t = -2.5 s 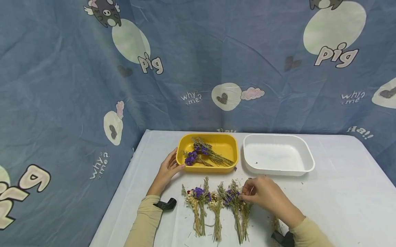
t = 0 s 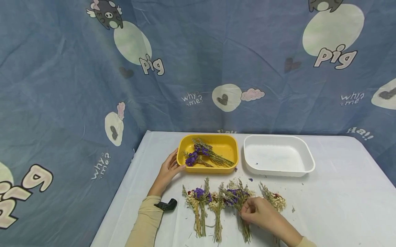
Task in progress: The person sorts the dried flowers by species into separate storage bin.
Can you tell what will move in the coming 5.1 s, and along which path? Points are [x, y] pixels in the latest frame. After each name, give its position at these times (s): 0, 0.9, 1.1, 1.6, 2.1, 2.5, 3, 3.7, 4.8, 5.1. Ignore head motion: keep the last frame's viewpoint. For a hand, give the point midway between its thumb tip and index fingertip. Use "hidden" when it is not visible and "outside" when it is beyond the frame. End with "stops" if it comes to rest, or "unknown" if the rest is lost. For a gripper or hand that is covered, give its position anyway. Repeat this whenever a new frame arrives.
purple dried flower bunch: [237, 207] [235, 210] [235, 209] [236, 204] [238, 190] [239, 176] [237, 164] [230, 150] [216, 148] [216, 149]
right hand: [235, 215] [235, 216] [234, 215] [235, 209] [235, 192] [237, 179] [234, 167] [227, 154] [213, 150] [213, 152]

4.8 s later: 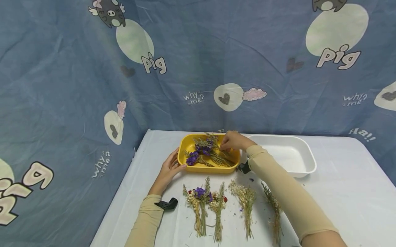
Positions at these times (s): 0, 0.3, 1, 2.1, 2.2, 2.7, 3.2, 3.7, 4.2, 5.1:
right hand: [214, 149] [214, 151] [213, 153] [214, 155] [214, 157] [210, 170] [206, 190] [202, 208] [198, 215] [201, 209]

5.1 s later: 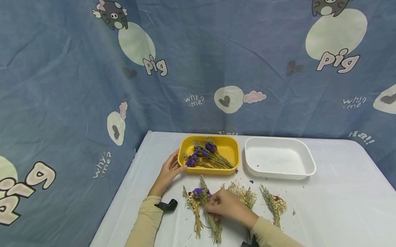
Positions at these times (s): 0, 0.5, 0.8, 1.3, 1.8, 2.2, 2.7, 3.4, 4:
purple dried flower bunch: [205, 204] [205, 200] [208, 194] [209, 186] [213, 174] [213, 165] [209, 162] [207, 163] [206, 164]
right hand: [201, 211] [204, 206] [205, 198] [206, 189] [210, 176] [210, 168] [207, 162] [207, 165] [207, 167]

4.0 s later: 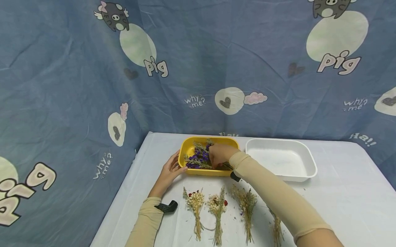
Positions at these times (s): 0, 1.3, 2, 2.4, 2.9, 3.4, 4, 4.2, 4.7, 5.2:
cream and red dried flower bunch: [196, 210] [196, 210] [196, 210] [197, 210] [198, 208] [197, 206] [195, 203] [194, 202] [195, 199] [204, 190]
left hand: [178, 158] [176, 156] [177, 193] [190, 212] [193, 212] [190, 210] [188, 207] [188, 206] [188, 204] [197, 194]
right hand: [207, 168] [231, 142] [291, 148] [299, 157] [302, 162] stops

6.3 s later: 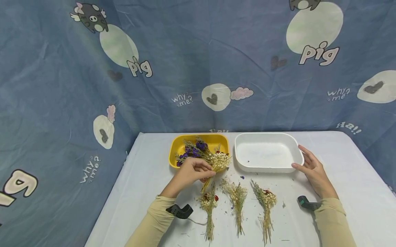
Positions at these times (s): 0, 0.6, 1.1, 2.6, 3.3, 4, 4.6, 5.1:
cream and red dried flower bunch: [215, 169] [230, 155] [243, 149] [256, 151] [258, 155] stops
left hand: [208, 172] [223, 161] [235, 153] [248, 152] [248, 151] [240, 150] [219, 170] [201, 196]

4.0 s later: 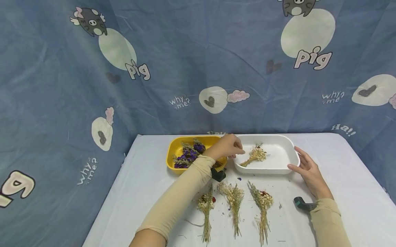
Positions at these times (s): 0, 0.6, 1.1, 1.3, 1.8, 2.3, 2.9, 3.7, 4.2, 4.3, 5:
cream and red dried flower bunch with green stalks: [207, 211] [207, 211] [207, 211] [207, 211] [206, 211] [206, 211] [203, 209] [202, 208] [203, 207] [203, 206] [205, 195]
left hand: [237, 152] [216, 171] [198, 197] [196, 205] [198, 217] [202, 217] [197, 214] [195, 212] [196, 211] [195, 210] [197, 200]

